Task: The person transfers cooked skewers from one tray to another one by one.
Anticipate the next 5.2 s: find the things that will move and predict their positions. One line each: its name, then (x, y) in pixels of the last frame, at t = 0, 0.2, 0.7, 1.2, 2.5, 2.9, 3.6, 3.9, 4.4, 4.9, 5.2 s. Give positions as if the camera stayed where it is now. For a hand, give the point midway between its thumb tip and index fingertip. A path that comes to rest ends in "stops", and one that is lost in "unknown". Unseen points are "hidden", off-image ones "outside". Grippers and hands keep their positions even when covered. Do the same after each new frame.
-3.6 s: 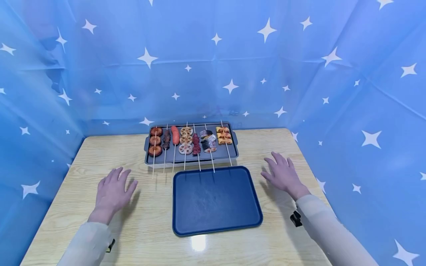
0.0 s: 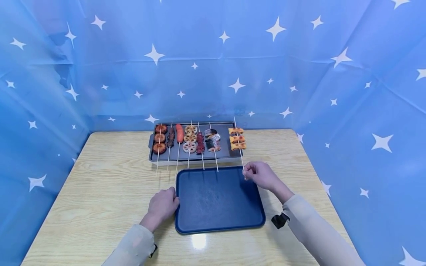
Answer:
yellow grilled tofu skewer: (237, 139) (240, 145) (242, 169) (245, 184) (248, 185) (248, 184) (244, 186) stops
right hand: (250, 174) (254, 182) (261, 209) (270, 222) (265, 225) (265, 224) (261, 197) (247, 185) (226, 165) (223, 161) (221, 162)

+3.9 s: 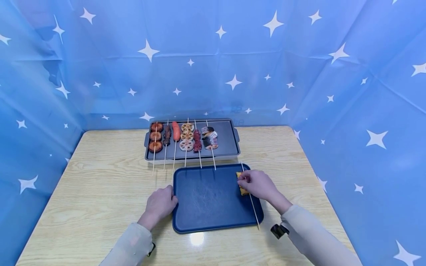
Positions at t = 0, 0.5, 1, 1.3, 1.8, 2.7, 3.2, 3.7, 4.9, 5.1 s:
silver and black fish skewer: (210, 137) (210, 137) (210, 137) (210, 137) (210, 138) (210, 139) (210, 141) (215, 141) (227, 163) (231, 173)
right hand: (244, 183) (224, 163) (220, 159) (219, 160) (218, 162) (219, 163) (222, 164) (228, 166) (244, 196) (251, 207)

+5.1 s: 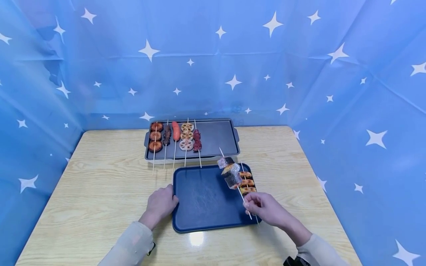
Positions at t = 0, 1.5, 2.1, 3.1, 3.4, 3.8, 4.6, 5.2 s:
silver and black fish skewer: (230, 173) (236, 184) (236, 183) (234, 183) stops
right hand: (250, 207) (249, 216) (247, 215) (245, 216) (246, 213) (246, 198) (226, 176) (209, 163)

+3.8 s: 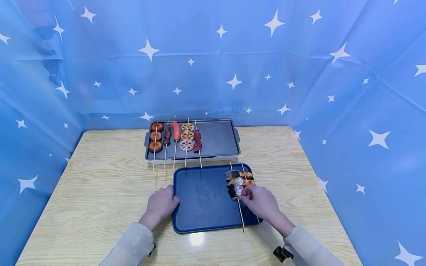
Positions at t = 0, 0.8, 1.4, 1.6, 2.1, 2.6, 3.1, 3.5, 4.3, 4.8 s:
red meat chunk skewer: (198, 141) (198, 141) (198, 141) (198, 141) (198, 141) (198, 142) (199, 140) (200, 139) (204, 140) (210, 150)
right hand: (247, 198) (227, 177) (209, 163) (208, 162) (204, 162) (205, 165) (206, 165) (207, 165) (212, 170) (221, 181)

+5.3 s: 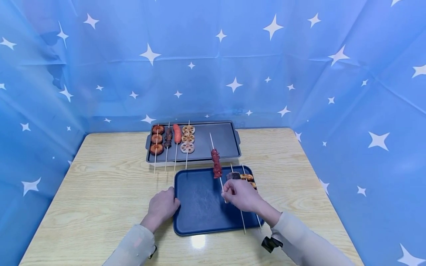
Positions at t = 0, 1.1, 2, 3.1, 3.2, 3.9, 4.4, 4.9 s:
red meat chunk skewer: (216, 163) (221, 187) (226, 193) (226, 193) (226, 193) (224, 196) stops
right hand: (229, 195) (235, 220) (238, 226) (237, 225) (237, 225) (238, 223) (237, 207) (230, 192)

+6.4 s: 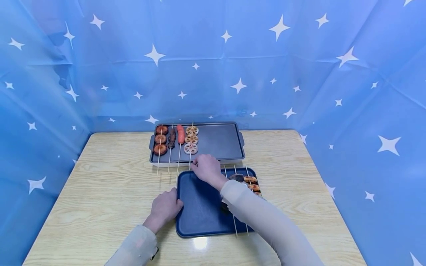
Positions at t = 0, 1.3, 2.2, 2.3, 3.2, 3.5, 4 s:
lotus root slice skewer: (192, 140) (190, 142) (194, 141) (194, 142) (197, 143) (202, 149) (214, 159)
right hand: (197, 168) (195, 170) (200, 170) (201, 170) (206, 175) (212, 181) (227, 195)

